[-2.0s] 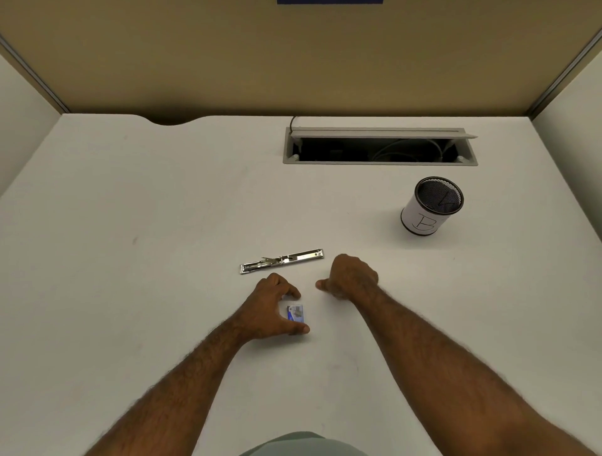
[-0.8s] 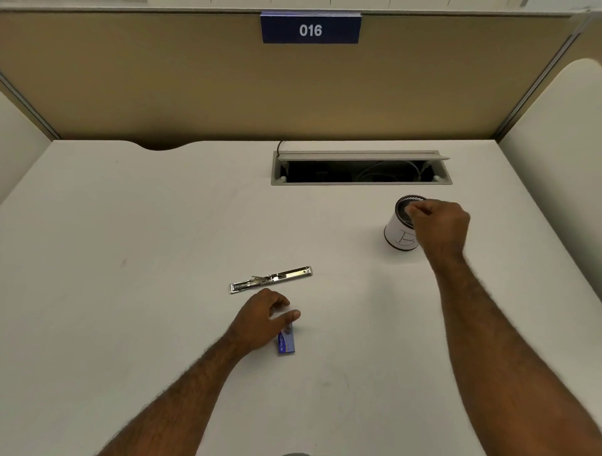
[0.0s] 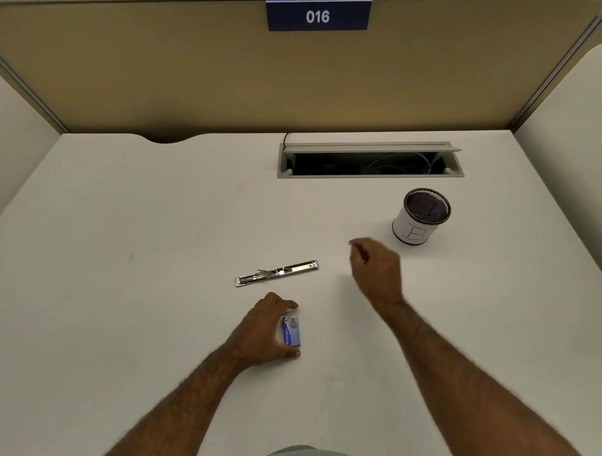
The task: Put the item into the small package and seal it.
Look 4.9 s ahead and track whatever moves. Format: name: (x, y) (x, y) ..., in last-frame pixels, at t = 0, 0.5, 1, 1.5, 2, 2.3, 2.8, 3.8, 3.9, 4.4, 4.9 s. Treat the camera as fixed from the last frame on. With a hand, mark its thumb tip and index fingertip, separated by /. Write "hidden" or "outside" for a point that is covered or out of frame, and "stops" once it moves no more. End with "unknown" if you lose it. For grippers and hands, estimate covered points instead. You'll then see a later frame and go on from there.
small blue staple box: (292, 331) (296, 314) (299, 288) (299, 285) (299, 286) (297, 290) (297, 294) (298, 299) (298, 299) (298, 295) (301, 294)
left hand: (303, 353)/(298, 304) (296, 324)/(305, 293) (293, 294)/(296, 282) (287, 289)/(294, 277) (293, 285)/(293, 277) (293, 288)/(293, 280) (292, 293)/(293, 286) (293, 298)/(294, 290) (293, 298)/(294, 289) (289, 296)/(291, 288) (295, 293)/(297, 285)
right hand: (356, 251)/(351, 244) (307, 298)/(303, 297) (307, 282)/(309, 271) (319, 274)/(313, 271) (322, 274)/(318, 273) (316, 286)/(315, 281) (312, 294)/(314, 289) (311, 297)/(319, 295) (313, 297)/(320, 297) (347, 279)/(343, 270) (318, 291)/(315, 298)

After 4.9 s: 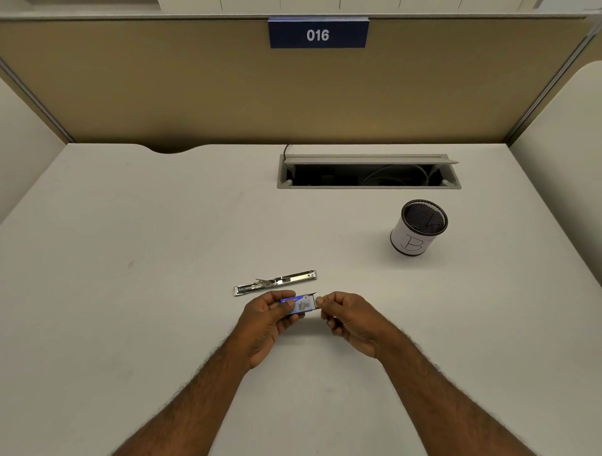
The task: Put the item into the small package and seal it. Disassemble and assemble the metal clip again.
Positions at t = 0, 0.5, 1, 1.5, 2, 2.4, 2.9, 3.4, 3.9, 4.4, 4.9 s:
small blue staple box: (299, 304) (299, 303) (307, 300) (350, 239) (343, 228) stops
silver metal stapler: (275, 282) (275, 282) (275, 282) (275, 282) (277, 278) (268, 275) (278, 278) (267, 311) (263, 320) (266, 321) (270, 323)
left hand: (293, 302)/(295, 295) (298, 300)/(299, 293) (306, 302)/(301, 296) (239, 296)/(227, 289) (247, 273)/(235, 270) (272, 274)/(249, 263) (271, 264)/(289, 275) (255, 272)/(274, 281) (252, 280)/(271, 289) (256, 280)/(274, 290) (262, 281)/(278, 292)
right hand: (315, 301)/(313, 308) (311, 302)/(313, 305) (297, 313)/(308, 292) (338, 242)/(359, 244) (333, 239)/(344, 239) (275, 281)/(278, 274) (282, 277)/(288, 284) (346, 306)/(336, 298) (352, 318)/(350, 294) (333, 302)/(336, 300) (347, 298)/(343, 293)

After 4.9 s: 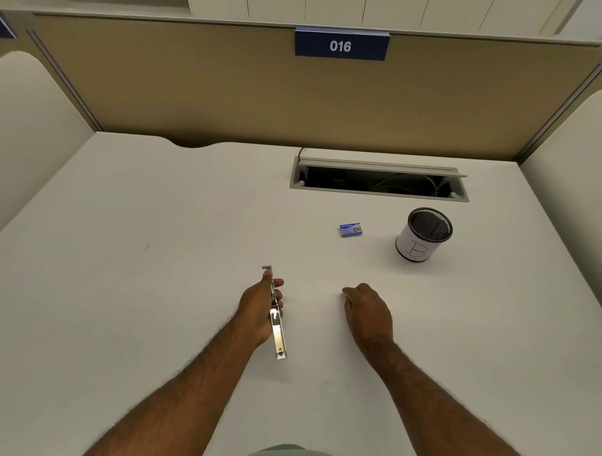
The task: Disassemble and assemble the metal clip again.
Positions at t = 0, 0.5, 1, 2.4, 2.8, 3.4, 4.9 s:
silver metal stapler: (275, 312) (275, 313) (287, 309) (292, 320) (290, 317) (295, 315) (328, 293)
small strip of staples: (339, 303) (344, 304) (308, 280) hidden hidden hidden hidden
left hand: (270, 273)/(284, 285) (271, 273)/(286, 285) (284, 275)/(304, 279) (296, 283)/(304, 297) (292, 282)/(308, 288) (293, 281)/(313, 283) (305, 275)/(302, 285)
right hand: (350, 296)/(346, 292) (347, 310)/(345, 302) (307, 287)/(309, 275) (307, 293)/(302, 286) (306, 299)/(298, 283) (306, 306)/(299, 284) (342, 256)/(313, 271)

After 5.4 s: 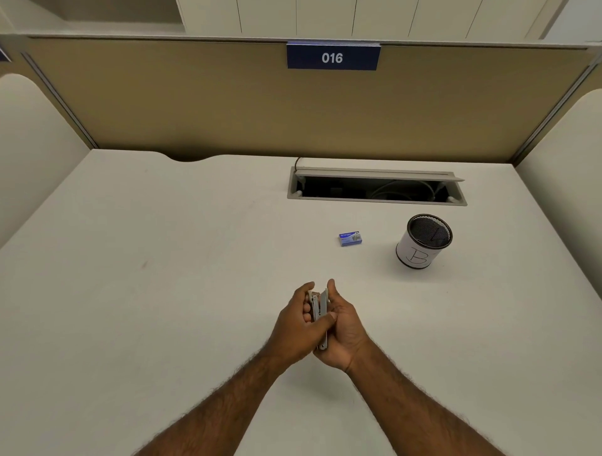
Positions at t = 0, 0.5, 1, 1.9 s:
silver metal stapler: (321, 317) (319, 317) (311, 297) (306, 276)
left hand: (334, 312)/(315, 279) (329, 313)/(313, 283) (310, 302)/(310, 287) (292, 272)/(299, 274)
right hand: (326, 280)/(301, 299) (324, 280)/(299, 298) (303, 290)/(303, 287) (305, 278)/(304, 275)

